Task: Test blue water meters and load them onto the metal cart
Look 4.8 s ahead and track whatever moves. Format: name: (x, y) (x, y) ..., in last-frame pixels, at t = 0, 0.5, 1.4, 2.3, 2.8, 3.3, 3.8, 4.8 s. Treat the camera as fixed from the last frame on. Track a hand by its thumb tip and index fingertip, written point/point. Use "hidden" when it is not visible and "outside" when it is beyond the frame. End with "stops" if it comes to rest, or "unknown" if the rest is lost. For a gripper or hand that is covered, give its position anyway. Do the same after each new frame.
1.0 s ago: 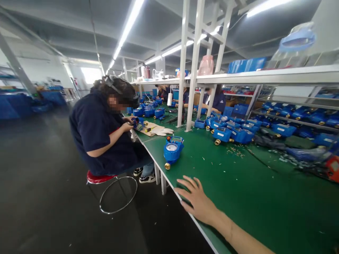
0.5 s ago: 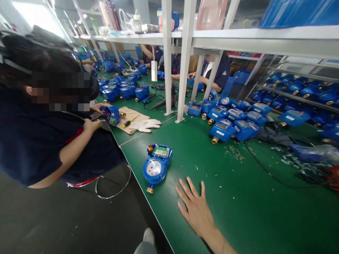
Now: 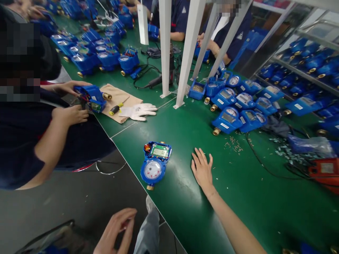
blue water meter: (156, 163) (156, 162) (203, 224) (204, 230) (204, 226) stops
left hand: (133, 223)/(136, 213) (155, 163)/(155, 158) (209, 242)/(197, 221) (198, 217)/(193, 202) (209, 220)/(193, 200) (207, 220)/(192, 199) (209, 225)/(194, 201) (209, 236)/(188, 205)
right hand: (194, 161)/(191, 154) (194, 161)/(192, 156) (231, 211)/(215, 201) (231, 218)/(219, 207) (232, 218)/(219, 206) (233, 220)/(219, 207) (232, 222)/(219, 207) (227, 219)/(217, 206)

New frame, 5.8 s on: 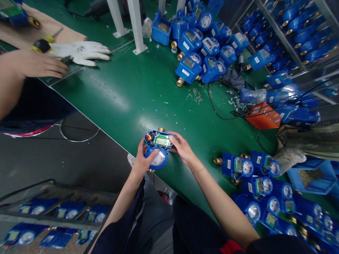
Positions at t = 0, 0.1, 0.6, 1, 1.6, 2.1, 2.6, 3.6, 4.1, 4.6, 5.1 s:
blue water meter: (158, 148) (158, 148) (158, 148) (158, 148) (158, 148) (158, 148) (159, 149) outside outside outside outside
left hand: (156, 149)/(146, 138) (154, 148)/(146, 138) (148, 147)/(145, 139) (149, 146)/(144, 139) (149, 147)/(145, 139) (149, 146)/(145, 139) (154, 154)/(152, 147) outside outside outside outside

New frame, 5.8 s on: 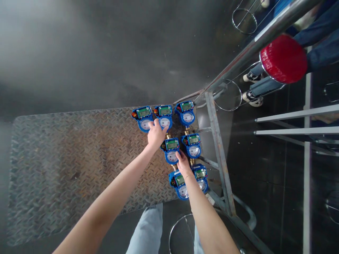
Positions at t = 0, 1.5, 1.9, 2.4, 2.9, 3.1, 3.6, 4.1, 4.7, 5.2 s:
blue water meter: (172, 150) (186, 162) hidden hidden hidden hidden hidden hidden hidden hidden

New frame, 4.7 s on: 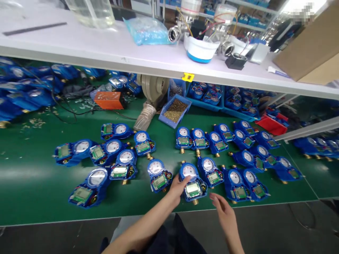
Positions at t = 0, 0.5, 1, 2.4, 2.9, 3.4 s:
blue water meter: (192, 183) (39, 212) (36, 199) hidden hidden (61, 182)
blue water meter: (184, 138) (184, 138) (184, 138) (178, 140) (177, 139) (124, 207)
left hand: (191, 175)/(188, 171) (14, 204)/(38, 186) (30, 186)/(49, 181) unknown
right hand: (215, 196)/(212, 194) (173, 180)/(172, 177) (120, 190)/(126, 186) (178, 138)/(182, 135) (183, 134)/(178, 134) (114, 204)/(116, 196)

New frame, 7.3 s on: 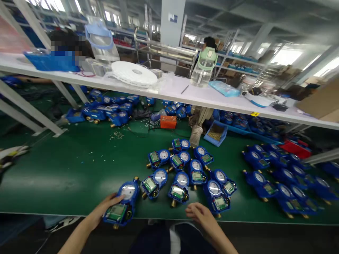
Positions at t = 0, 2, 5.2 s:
blue water meter: (122, 204) (137, 173) (137, 173)

